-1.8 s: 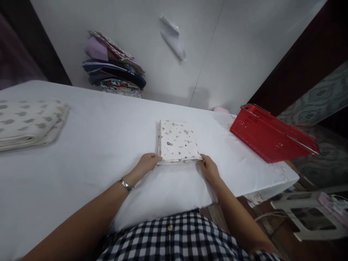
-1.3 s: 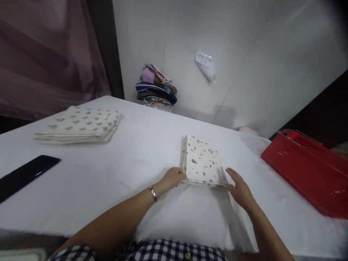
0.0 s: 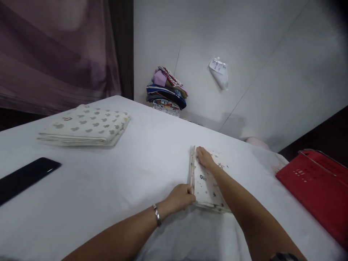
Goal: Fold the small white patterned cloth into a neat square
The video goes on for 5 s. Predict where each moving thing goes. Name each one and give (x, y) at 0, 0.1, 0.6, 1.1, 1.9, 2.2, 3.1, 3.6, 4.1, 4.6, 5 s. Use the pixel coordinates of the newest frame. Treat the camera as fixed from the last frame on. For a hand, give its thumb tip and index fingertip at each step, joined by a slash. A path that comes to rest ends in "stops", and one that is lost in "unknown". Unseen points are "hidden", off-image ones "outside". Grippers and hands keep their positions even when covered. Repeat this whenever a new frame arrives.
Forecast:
left hand: (192, 199)/(191, 200) (192, 199)/(191, 200) (193, 200)/(191, 201) (193, 199)/(192, 201) (194, 199)/(192, 201) (193, 199)/(192, 201) (193, 199)/(192, 201) (194, 199)/(192, 201) (192, 177)/(189, 180) (196, 151)/(197, 152) (198, 151)/(197, 154)
right hand: (198, 150)/(196, 148) (200, 147)/(199, 144) (199, 149)/(197, 143) (201, 150)/(197, 143) (202, 147)/(200, 147) (203, 149)/(200, 151) (199, 146)/(197, 146) (193, 150)/(199, 144) (196, 175)/(198, 158) unknown

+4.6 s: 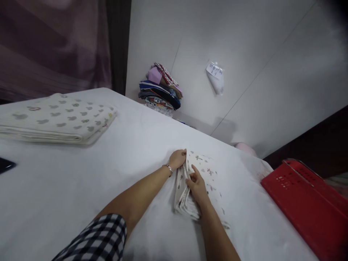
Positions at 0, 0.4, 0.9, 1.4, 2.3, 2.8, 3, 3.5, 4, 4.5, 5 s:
left hand: (186, 156)/(187, 157) (187, 156)/(187, 158) (186, 156)/(186, 157) (188, 155)/(188, 154) (188, 152)/(185, 147) (187, 148)/(183, 146) (186, 149)/(183, 146) (183, 151)/(184, 146) (185, 153)/(188, 151) (185, 151)/(188, 151) (185, 151)/(185, 154)

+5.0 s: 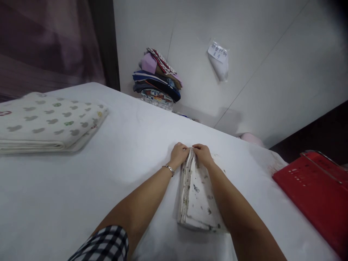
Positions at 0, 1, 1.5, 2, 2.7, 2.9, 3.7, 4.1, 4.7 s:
right hand: (193, 149)/(192, 147) (194, 148)/(192, 147) (195, 148)/(192, 147) (192, 149)/(192, 149) (195, 150)/(193, 150) (194, 150)/(193, 150) (195, 150)/(192, 148) (194, 149)/(191, 150) (214, 152)/(211, 150)

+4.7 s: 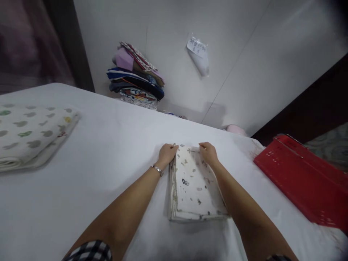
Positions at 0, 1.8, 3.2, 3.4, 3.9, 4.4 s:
left hand: (178, 146)/(176, 154) (176, 152)/(173, 154) (173, 145)/(173, 143) (173, 147)/(170, 141) (173, 148)/(167, 139) (169, 150)/(170, 147)
right hand: (200, 147)/(197, 145) (178, 175)/(178, 172) (175, 187)/(172, 182) (174, 188)/(171, 186) (172, 195)/(172, 201) (170, 193)/(171, 199)

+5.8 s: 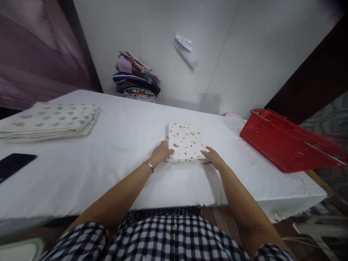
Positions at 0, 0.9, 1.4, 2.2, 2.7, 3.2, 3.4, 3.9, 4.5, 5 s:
small white patterned cloth: (185, 142) (197, 149) (196, 148) (178, 134) stops
left hand: (173, 151)/(166, 143) (171, 129)/(170, 136) (175, 136)/(169, 138) (159, 134)/(157, 130) (163, 141)/(166, 138) (164, 139)/(166, 140) stops
right hand: (201, 151)/(205, 147) (218, 149)/(225, 149) (214, 144)/(223, 141) (196, 143)/(194, 140) (193, 148)/(190, 147) (193, 147)/(191, 148) (194, 145)/(192, 147) (195, 145)/(193, 147) (196, 147)/(192, 148) (191, 147)/(190, 149)

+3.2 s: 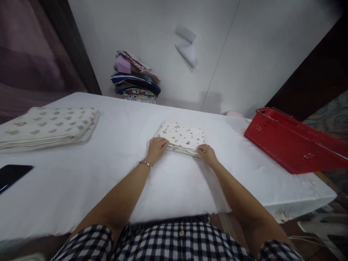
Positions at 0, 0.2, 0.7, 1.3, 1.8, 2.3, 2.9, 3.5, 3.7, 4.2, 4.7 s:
right hand: (198, 150)/(196, 151) (199, 149)/(197, 150) (200, 148)/(198, 150) (201, 150)/(197, 151) (197, 150)/(195, 152) (195, 150)/(194, 151) (196, 149)/(195, 151) (196, 150)/(194, 152) (195, 150)/(193, 151) (189, 147)/(187, 149) (190, 148)/(187, 151)

